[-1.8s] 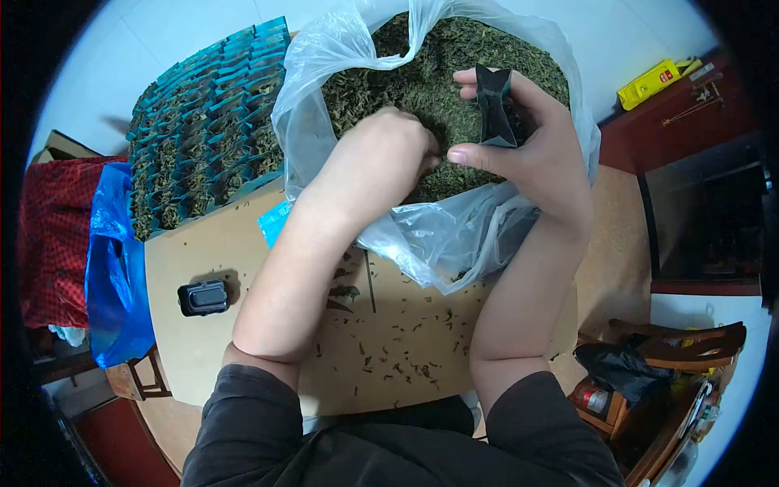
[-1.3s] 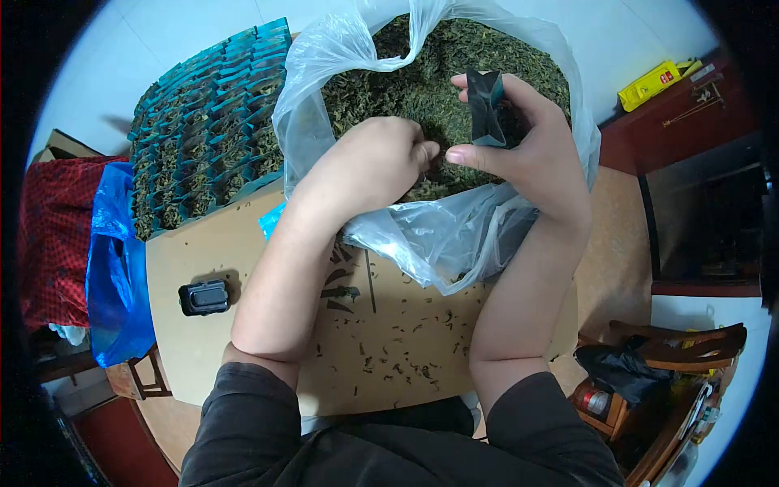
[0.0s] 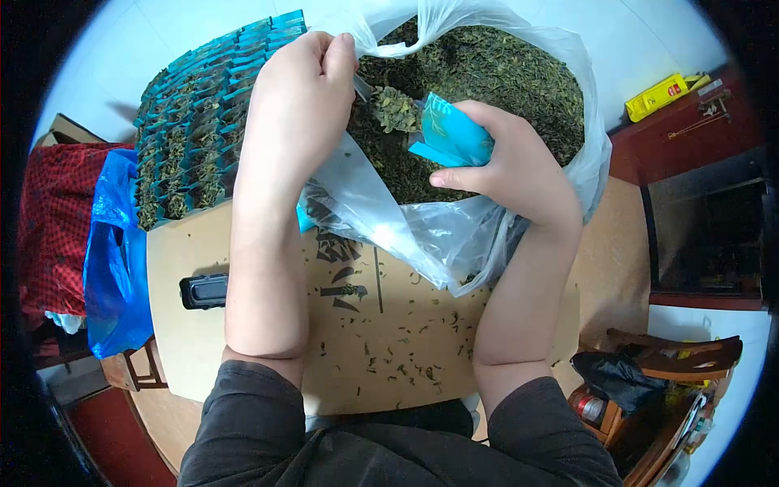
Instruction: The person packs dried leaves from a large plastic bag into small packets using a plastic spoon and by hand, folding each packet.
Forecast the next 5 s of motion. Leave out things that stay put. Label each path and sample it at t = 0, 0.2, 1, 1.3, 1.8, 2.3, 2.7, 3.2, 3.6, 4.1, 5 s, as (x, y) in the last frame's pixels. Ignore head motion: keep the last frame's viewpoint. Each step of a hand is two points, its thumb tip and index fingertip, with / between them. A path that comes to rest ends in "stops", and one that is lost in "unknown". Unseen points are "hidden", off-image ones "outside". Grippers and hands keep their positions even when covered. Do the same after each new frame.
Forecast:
clear plastic spoon: (375, 99) (377, 100) (464, 63) (476, 70) (474, 69) (471, 68) (444, 32) (354, 44) hidden hidden hidden
small teal foil packet: (453, 133) (447, 133) (484, 92) (480, 102) (476, 118) (481, 114) (476, 107) (482, 101) (475, 104) (468, 110) (480, 115)
left hand: (346, 39)/(340, 67) (352, 37)/(341, 68) (442, 99)/(461, 76) (441, 123)/(463, 100) (444, 153)/(468, 132) (451, 73)/(465, 53) (428, 26)/(435, 11) outside/(322, 9) (401, 122)/(398, 118) (428, 172)/(411, 171) (417, 172)/(402, 167)
right hand: (440, 184)/(446, 125) (432, 189)/(439, 127) (440, 131)/(467, 75) (442, 147)/(459, 82) (438, 168)/(443, 88) (434, 135)/(456, 74) (432, 134)/(455, 76) (446, 130)/(463, 80) (442, 134)/(463, 78) (444, 145)/(467, 73) (462, 154)/(478, 89)

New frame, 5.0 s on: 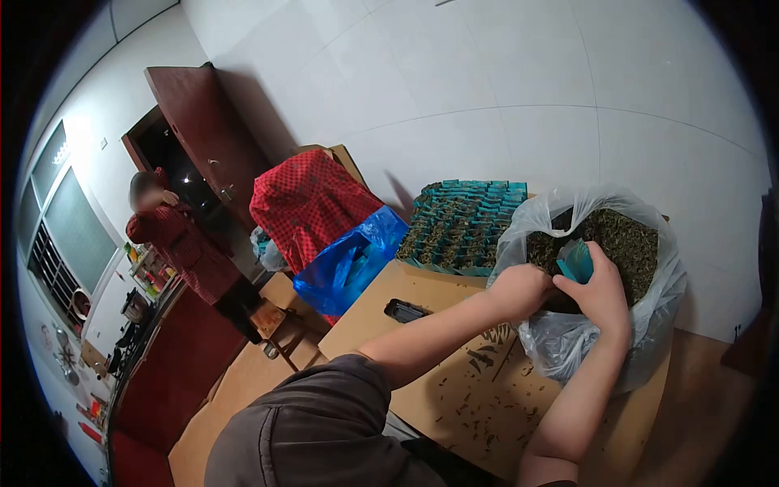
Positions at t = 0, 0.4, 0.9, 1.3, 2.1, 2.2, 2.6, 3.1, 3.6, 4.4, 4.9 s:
left hand: (548, 296)/(543, 293) (548, 292)/(544, 290) (548, 306)/(555, 301) (508, 282)/(506, 271) (177, 405)/(187, 318) (187, 415)/(191, 337) (185, 417)/(191, 328) (159, 371)/(178, 286) (505, 397)/(486, 394) (506, 407)/(503, 399) (507, 407)/(502, 400)

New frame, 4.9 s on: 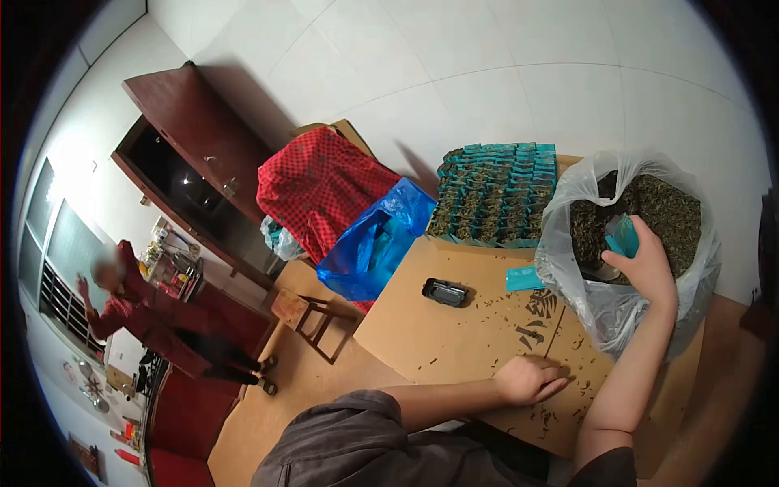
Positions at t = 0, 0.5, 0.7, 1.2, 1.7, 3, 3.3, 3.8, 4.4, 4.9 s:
clear plastic spoon: (601, 273) (601, 273) (601, 273) (601, 273) (601, 273) (601, 273) (601, 273) (601, 273) (607, 252) (610, 282)
small teal foil packet: (622, 236) (620, 238) (620, 238) (622, 238) (629, 236) (626, 238) (634, 235) (645, 232) (640, 232) (640, 227)
left hand: (563, 384)/(555, 377) (563, 383)/(557, 377) (565, 384)/(553, 381) (546, 354)/(530, 367) (522, 206)/(526, 206) (557, 214)/(562, 179) (557, 199)/(560, 177) (589, 238)/(596, 227) (588, 250)/(587, 249) (605, 269)/(601, 266)
right hand: (607, 258)/(628, 217) (606, 260)/(624, 223) (606, 261)/(625, 221) (607, 254)/(624, 226) (610, 252)/(629, 214) (610, 254)/(624, 218) (612, 252)/(630, 214) (624, 246)/(642, 214) (618, 251)/(632, 212) (620, 245)/(635, 209)

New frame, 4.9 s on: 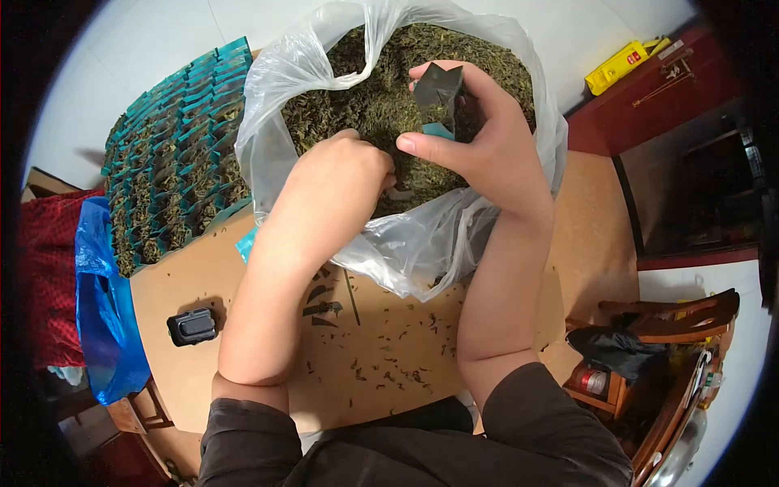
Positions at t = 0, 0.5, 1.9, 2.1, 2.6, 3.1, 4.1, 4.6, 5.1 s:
clear plastic spoon: (396, 192) hidden (351, 137) (355, 134) (383, 86) (313, 63) (385, 183) (329, 116) (347, 97)
small teal foil packet: (438, 103) (438, 102) (393, 136) (389, 137) (403, 114) (411, 107) (433, 89) (415, 104) (381, 125)
left hand: (382, 183)/(372, 180) (373, 163)/(374, 165) (314, 137)/(315, 123) (338, 122)/(338, 110) (354, 118)/(366, 90) (234, 68)/(251, 50) (359, 135)/(361, 148) (266, 75)/(278, 94) (313, 80)/(307, 73)
right hand: (405, 144)/(419, 76) (405, 141)/(422, 80) (373, 175)/(382, 110) (364, 172)/(376, 107) (363, 148)/(377, 89) (374, 143)/(388, 77) (391, 125)/(412, 66) (383, 138)/(405, 92) (351, 166)/(365, 110)

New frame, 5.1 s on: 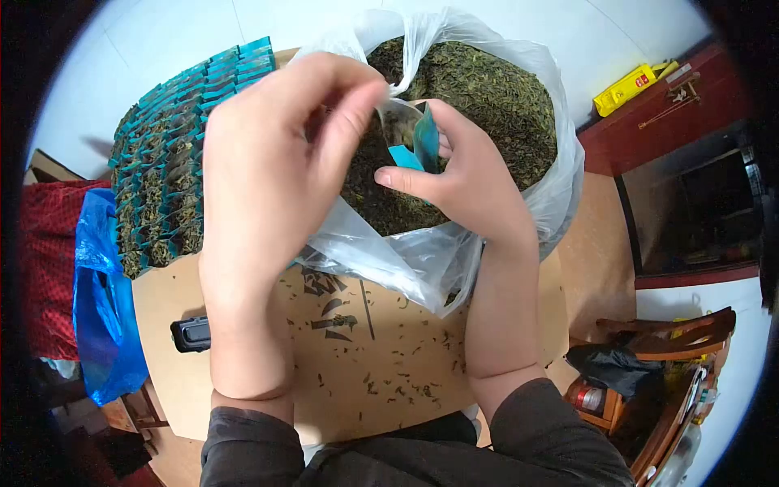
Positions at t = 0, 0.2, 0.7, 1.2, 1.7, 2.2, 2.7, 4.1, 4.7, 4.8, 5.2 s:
clear plastic spoon: (396, 114) (423, 110) (411, 147) (413, 191) (405, 180) (359, 99) (413, 112) hidden (437, 165) (434, 173) (423, 163)
small teal foil packet: (416, 144) (424, 140) (483, 113) (475, 116) (470, 119) (438, 145) (420, 156) (425, 208) (438, 185) (435, 191) (420, 183)
left hand: (368, 93)/(359, 84) (393, 111)/(399, 90) (401, 133)/(394, 125) (405, 179)/(401, 180) (378, 127)/(374, 138) (298, 65)/(313, 79) (382, 87)/(376, 71) (432, 141)/(423, 128) (431, 142)/(424, 129) (427, 152)/(423, 138) (413, 154)/(417, 134)
right hand: (384, 182)/(400, 126) (387, 173)/(404, 117) (439, 136)/(462, 92) (439, 137)/(459, 101) (432, 141)/(454, 108) (410, 173)/(428, 131) (392, 181)/(406, 135) (403, 197)/(411, 142) (425, 213)/(426, 166) (428, 215)/(423, 169) (420, 209)/(416, 168)

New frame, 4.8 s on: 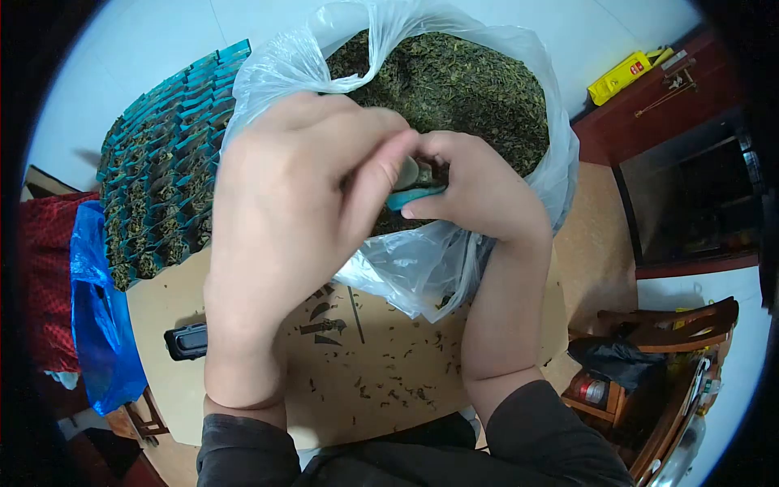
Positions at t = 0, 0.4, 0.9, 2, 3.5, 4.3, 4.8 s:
clear plastic spoon: (405, 172) (391, 161) (394, 152) hidden (386, 193) (333, 131) (393, 132)
small teal foil packet: (417, 189) (402, 181) (400, 179) (441, 113) (436, 118) (387, 174) (388, 170)
left hand: (396, 149)/(392, 134) (379, 153)/(383, 131) (380, 149)/(385, 129) (407, 198)/(401, 191) (377, 141)/(366, 158) (294, 78)/(304, 103) (364, 118)/(364, 105)
right hand: (410, 214)/(404, 166) (403, 209)/(398, 166) (400, 203)/(400, 165) (429, 137)/(439, 108) (439, 143)/(452, 125) (396, 195)/(400, 172) (398, 196)/(396, 178)

